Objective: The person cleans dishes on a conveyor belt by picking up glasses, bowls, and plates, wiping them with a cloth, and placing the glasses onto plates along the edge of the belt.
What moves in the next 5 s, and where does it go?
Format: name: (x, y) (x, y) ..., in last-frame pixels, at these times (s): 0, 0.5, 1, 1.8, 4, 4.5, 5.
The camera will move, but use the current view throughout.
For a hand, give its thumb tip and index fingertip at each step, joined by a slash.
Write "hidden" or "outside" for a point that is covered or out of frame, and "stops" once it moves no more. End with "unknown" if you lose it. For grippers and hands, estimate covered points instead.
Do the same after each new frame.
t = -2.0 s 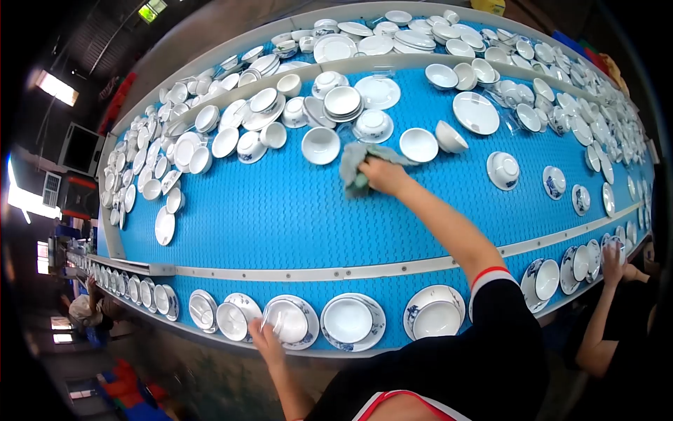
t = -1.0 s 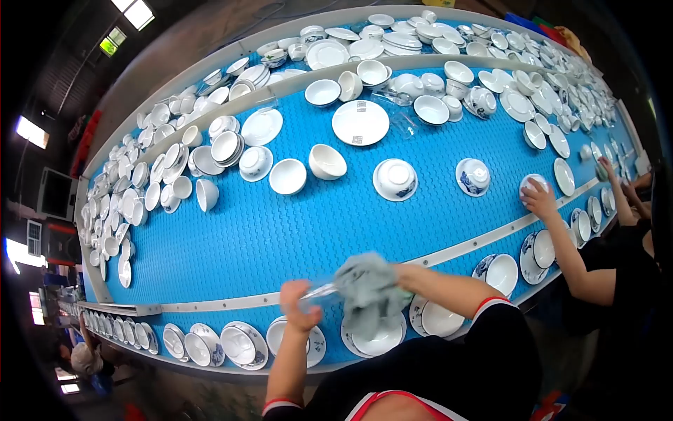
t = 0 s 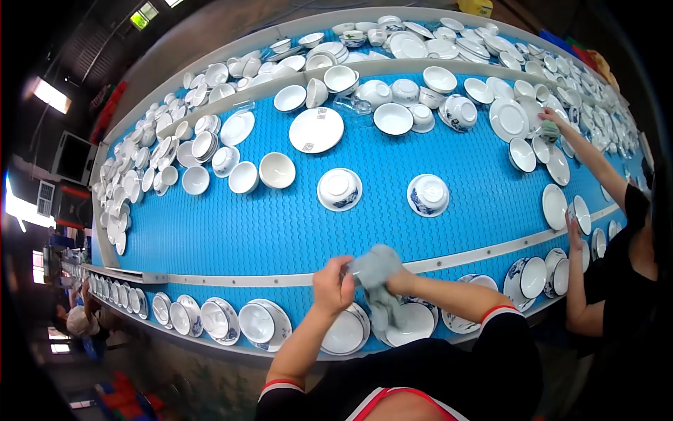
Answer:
green-grey cloth: (379, 280) (442, 247) (494, 265) (548, 264) (609, 182) (594, 147) (621, 203)
clear drinking glass: (353, 274) (368, 327) (368, 327) (368, 327) hidden hidden hidden
clear drinking glass: (353, 105) (353, 105) (353, 101) (418, 229) (435, 318) stops
clear drinking glass: hidden hidden hidden hidden (548, 246) (563, 274) (563, 274)
clear drinking glass: hidden hidden hidden hidden (610, 149) (613, 174) (614, 196)
left hand: (353, 272)/(350, 262) (358, 320)/(347, 302) (375, 112)/(356, 92) (468, 234)/(458, 214) (605, 218)/(603, 217) (610, 189)/(607, 183) (623, 193)/(619, 193)
right hand: (366, 278)/(359, 265) (428, 268)/(424, 253) (489, 278)/(494, 261) (540, 279)/(541, 255) (608, 181)/(608, 172) (596, 149)/(594, 146) (620, 195)/(618, 195)

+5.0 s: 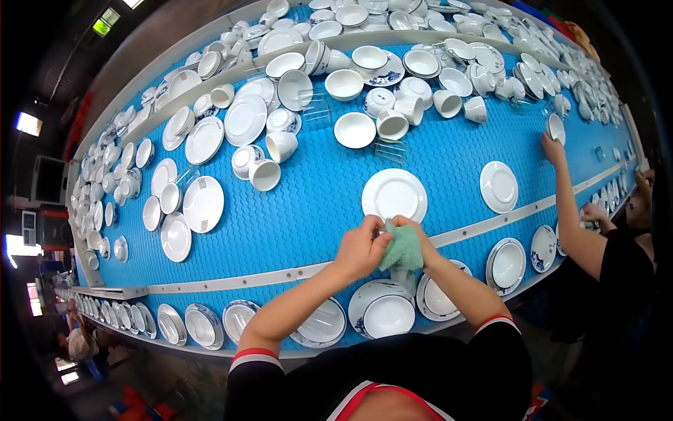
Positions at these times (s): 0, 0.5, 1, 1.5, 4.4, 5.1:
green-grey cloth: (401, 248) (467, 247) (387, 152) (519, 203) (622, 195) (635, 190)
clear drinking glass: (383, 229) (407, 306) (363, 308) (363, 308) hidden hidden
clear drinking glass: (318, 117) (318, 117) (314, 111) (528, 262) hidden hidden
clear drinking glass: (390, 151) (390, 151) (451, 172) (503, 195) hidden hidden
green-tinted drinking glass: hidden hidden hidden hidden (566, 226) (602, 196)
clear drinking glass: hidden hidden hidden hidden (593, 128) (617, 181)
left hand: (385, 232)/(378, 229) (407, 306)/(410, 270) (319, 128)/(321, 110) (510, 271)/(521, 251) (612, 188)/(608, 189) (627, 182)/(627, 169)
right hand: (393, 229)/(391, 229) (465, 230)/(449, 229) (383, 145)/(381, 140) (523, 200)/(514, 193) (623, 202)/(619, 189) (640, 188)/(631, 181)

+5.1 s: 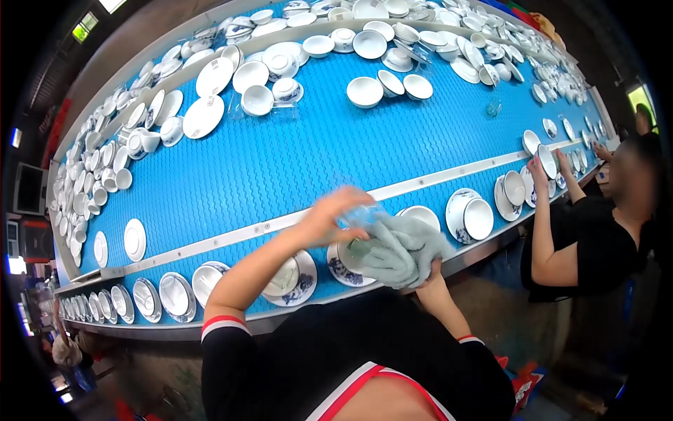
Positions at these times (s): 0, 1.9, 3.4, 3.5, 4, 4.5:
green-grey cloth: (400, 250) (555, 190) (599, 167) (603, 165) (599, 131) (603, 126)
clear drinking glass: (360, 218) (489, 201) stops
clear drinking glass: hidden hidden (591, 170) (595, 169) (610, 168) (610, 168)
left hand: (361, 229)/(364, 197) (433, 113)/(395, 51) (586, 174)/(581, 164) (588, 170)/(587, 155) unknown
right hand: (434, 246)/(394, 225) (575, 188)/(560, 172) (593, 169)/(597, 161) (599, 166)/(600, 160) (597, 128)/(596, 125) (603, 129)/(600, 126)

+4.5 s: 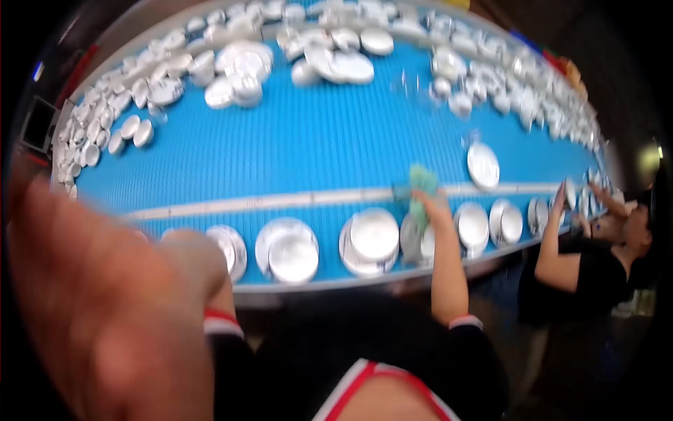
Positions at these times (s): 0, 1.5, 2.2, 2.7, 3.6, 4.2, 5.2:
green-grey cloth: (421, 195) (454, 156) (560, 204) (565, 211) (574, 196) (557, 177) (583, 174)
green-tinted drinking glass: (404, 193) (380, 248) stops
clear drinking glass: hidden (365, 99) (433, 209) (425, 244) stops
clear drinking glass: hidden (390, 199) (519, 214) (495, 216) (477, 232) stops
white plate: (483, 165) (483, 165) (483, 165) (483, 165) (482, 162) (498, 124) (498, 124)
clear drinking glass: hidden hidden (546, 144) (546, 144) (546, 144) (547, 180) (554, 181)
left hand: (193, 415)/(82, 369) (423, 94)/(406, 83) (520, 212)/(525, 200) (565, 210)/(561, 191) (504, 175)/(487, 163) (557, 167)/(551, 172) (573, 170)/(573, 178)
right hand: (413, 201)/(415, 196) (452, 174)/(453, 160) (562, 207)/(561, 197) (563, 209)/(562, 204) (573, 193)/(573, 191) (559, 175)/(558, 171) (583, 175)/(583, 173)

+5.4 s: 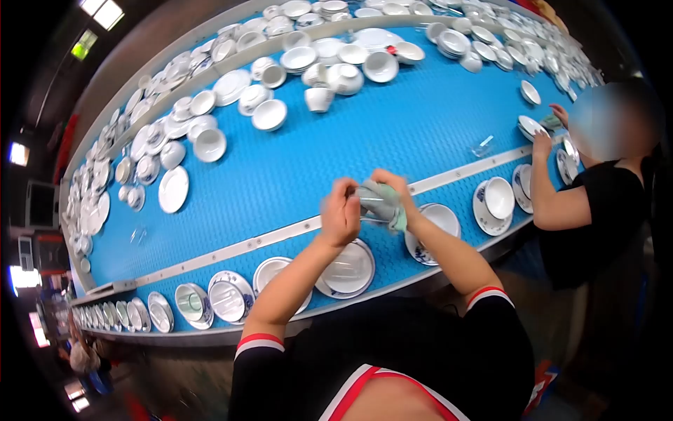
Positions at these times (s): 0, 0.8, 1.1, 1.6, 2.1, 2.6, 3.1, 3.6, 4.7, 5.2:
green-grey cloth: (385, 204) (477, 151) (466, 187) (528, 125) (546, 175) (540, 87) (528, 88) (571, 149) (545, 89) (575, 139)
clear drinking glass: (368, 205) (375, 253) (375, 253) (375, 253) (375, 253) hidden hidden hidden hidden hidden
clear drinking glass: (483, 146) (474, 143) (475, 153) (523, 134) (561, 133) (579, 144) (579, 144) (579, 144) hidden hidden
clear drinking glass: hidden hidden hidden hidden hidden hidden (530, 97) (570, 137) hidden hidden
clear drinking glass: hidden hidden hidden hidden hidden hidden (521, 79) (521, 79) (522, 93) (557, 141)
left hand: (362, 199)/(358, 191) (469, 213)/(472, 191) (471, 151)/(464, 142) (492, 124)/(490, 137) (542, 152)/(530, 135) (551, 174)/(549, 158) (527, 110)/(521, 115) (578, 138)/(572, 126) (539, 95)/(524, 95) (578, 122)/(575, 113)
right hand: (365, 200)/(365, 193) (476, 137)/(472, 134) (458, 178)/(453, 165) (520, 143)/(524, 129) (541, 159)/(537, 157) (540, 86)/(538, 78) (535, 93)/(532, 87) (565, 137)/(559, 135) (540, 90)/(538, 84) (571, 128)/(567, 127)

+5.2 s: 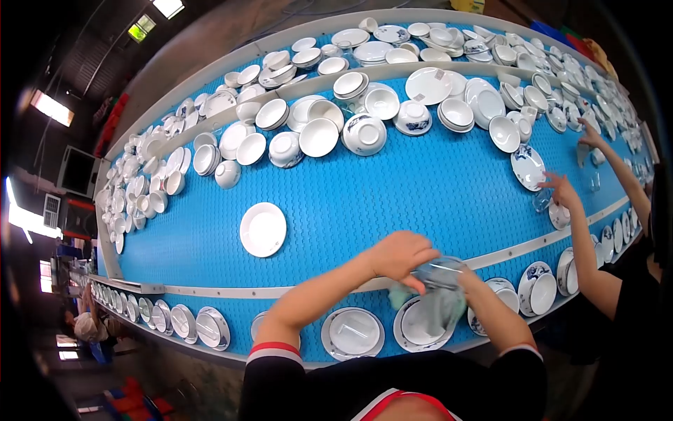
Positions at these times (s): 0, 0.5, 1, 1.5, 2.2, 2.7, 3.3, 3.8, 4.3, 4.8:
green-grey cloth: (433, 297) (525, 291) (547, 275) (561, 249) (517, 237) (504, 238) (487, 238) (523, 305) (610, 293) (606, 304)
clear drinking glass: (440, 274) (443, 320) (443, 320) (443, 320) hidden hidden hidden hidden hidden hidden
stack of white bowls: (320, 135) (318, 132) (310, 124) (281, 178) (357, 387) (373, 310) hidden hidden hidden hidden
clear drinking glass: (543, 200) (543, 200) (543, 200) (543, 200) (505, 229) (490, 227) (471, 224) (522, 333) (622, 317) (627, 300)
left hand: (424, 272)/(430, 243) (316, 147)/(308, 151) (302, 130)/(304, 128) (280, 191)/(259, 189) (363, 393)/(354, 396) (371, 312)/(366, 315) (411, 317)/(406, 315) (505, 365)/(507, 365) (608, 304)/(599, 306) (610, 303)/(608, 290)
right hand: (430, 272)/(425, 266) (525, 291)/(529, 279) (553, 276)/(553, 266) (566, 228)/(571, 217) (510, 220)/(510, 224) (468, 240)/(466, 242) (488, 232)/(481, 230) (528, 288)/(517, 287) (603, 301)/(608, 296) (608, 297)/(602, 293)

